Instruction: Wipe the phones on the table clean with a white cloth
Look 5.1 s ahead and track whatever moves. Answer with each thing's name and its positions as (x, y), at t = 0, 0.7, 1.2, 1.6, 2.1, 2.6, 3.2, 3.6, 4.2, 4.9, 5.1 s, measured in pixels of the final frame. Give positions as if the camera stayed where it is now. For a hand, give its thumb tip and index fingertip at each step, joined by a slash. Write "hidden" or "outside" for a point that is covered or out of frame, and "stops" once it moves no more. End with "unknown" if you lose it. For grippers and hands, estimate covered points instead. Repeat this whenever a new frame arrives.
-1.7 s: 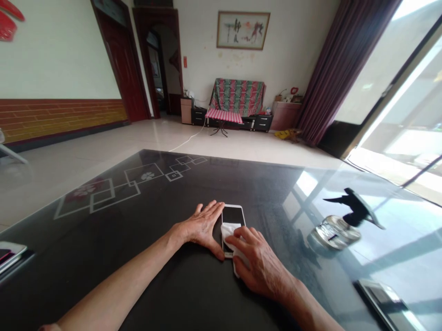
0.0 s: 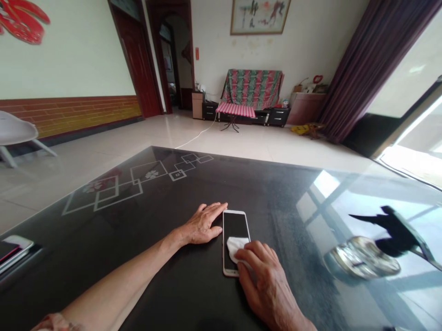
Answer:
white cloth: (237, 246) (232, 252) (228, 257) (232, 265) (228, 257) (229, 258) (229, 259) (244, 250) (236, 260) (232, 260) (233, 262)
left hand: (219, 230)/(229, 206) (221, 233)/(230, 208) (221, 234)/(230, 208) (220, 233)/(229, 208) (221, 233)/(230, 208) (221, 233)/(230, 208) (221, 234)/(231, 208) (222, 234)/(231, 208) (221, 264)/(231, 212) stops
right hand: (243, 264)/(234, 262) (235, 270)/(226, 271) (234, 272)/(224, 272) (239, 283)/(226, 283) (233, 275)/(224, 277) (236, 275)/(226, 277) (236, 279)/(224, 279) (256, 260)/(245, 260) (248, 279)/(235, 280) (236, 277)/(228, 285) (239, 281)/(230, 289)

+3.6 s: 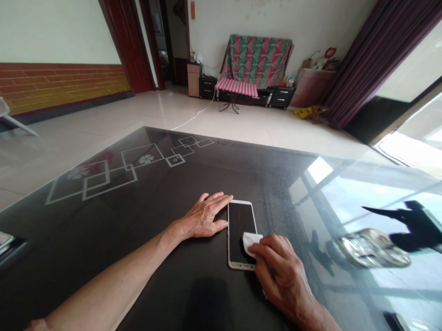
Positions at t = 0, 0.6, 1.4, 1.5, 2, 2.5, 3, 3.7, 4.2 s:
white cloth: (251, 243) (243, 253) (238, 253) (239, 254) (242, 253) (239, 254) (261, 249) (260, 257) (254, 240)
left hand: (225, 223)/(235, 196) (226, 254)/(236, 201) stops
right hand: (264, 253)/(252, 252) (255, 272)/(242, 274) (243, 269)/(234, 277) (246, 273)/(237, 281) (250, 272)/(237, 271) (245, 269)/(237, 279) (266, 260)/(259, 267) (266, 271)/(256, 270) (258, 252)/(250, 257)

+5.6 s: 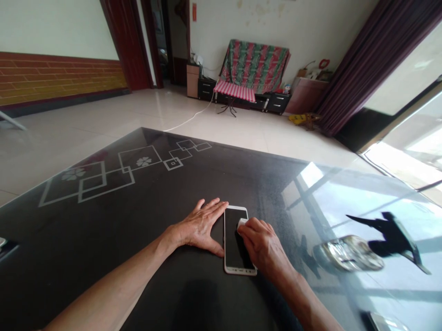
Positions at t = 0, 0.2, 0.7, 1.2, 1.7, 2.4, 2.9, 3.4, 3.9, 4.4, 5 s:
white cloth: (242, 224) (236, 212) (234, 240) (234, 209) (232, 214) (229, 217) (231, 225) (232, 231) (232, 219) (243, 204) (241, 203)
left hand: (224, 255)/(230, 203) (225, 253)/(228, 202) (224, 254)/(229, 202) (224, 258)/(227, 204) (224, 262)/(228, 204) stops
right hand: (243, 232)/(239, 237) (236, 217)/(232, 221) (235, 249)/(232, 258) (233, 213)/(231, 219) (233, 217)/(229, 220) (229, 224)/(225, 229) (231, 234)/(228, 240) (233, 241)/(229, 246) (232, 228)/(228, 234) (243, 209)/(238, 211) (242, 207)/(237, 212)

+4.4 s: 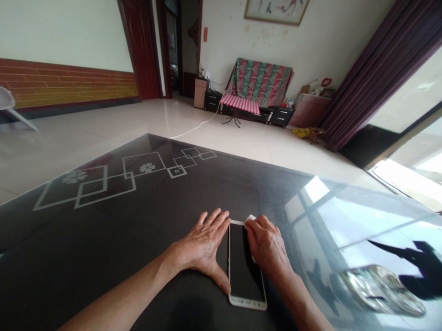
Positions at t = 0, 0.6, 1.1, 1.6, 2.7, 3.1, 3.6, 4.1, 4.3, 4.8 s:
white cloth: (250, 220) (247, 218) (247, 217) (246, 217) (241, 224) (244, 226) (247, 224) (238, 221) (240, 221) (234, 220)
right hand: (249, 225)/(244, 227) (248, 223)/(243, 228) (247, 225)/(242, 229) (245, 225)/(240, 229) (241, 230)/(236, 224) (247, 231)/(240, 228) (250, 226)/(244, 228) (242, 225)/(236, 228) (243, 225)/(238, 228) (236, 225)/(232, 228)

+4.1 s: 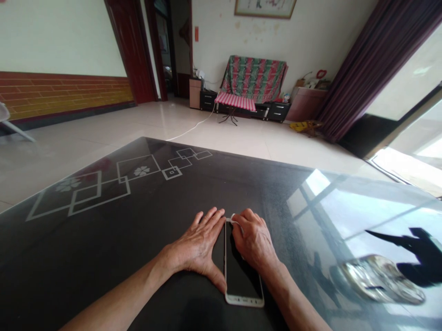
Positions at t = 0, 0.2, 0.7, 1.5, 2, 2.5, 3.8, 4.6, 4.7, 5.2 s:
white cloth: (234, 219) (236, 218) (230, 218) (229, 218) (230, 218) (229, 239) (254, 270) (241, 264) (239, 258) (236, 219)
right hand: (238, 222)/(233, 226) (239, 223)/(235, 226) (232, 223)/(228, 226) (234, 224)/(227, 225) (236, 225)/(226, 223) (236, 246)/(226, 249) (253, 251)/(246, 251) (246, 268)/(232, 258) (242, 260)/(231, 253) (241, 223)/(232, 219)

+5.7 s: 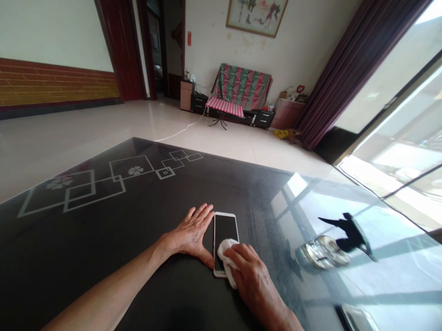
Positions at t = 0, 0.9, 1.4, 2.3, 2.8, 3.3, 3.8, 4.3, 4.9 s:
white cloth: (228, 257) (229, 215) (231, 215) (233, 240) (234, 253) (235, 264) (236, 273) (219, 272) (239, 267)
right hand: (235, 264)/(221, 256) (234, 218)/(226, 214) (236, 220)/(228, 215) (240, 248)/(230, 239) (241, 262)/(231, 252) (244, 276)/(232, 265) (243, 281)/(229, 268) (226, 279)/(215, 277) (244, 273)/(231, 263)

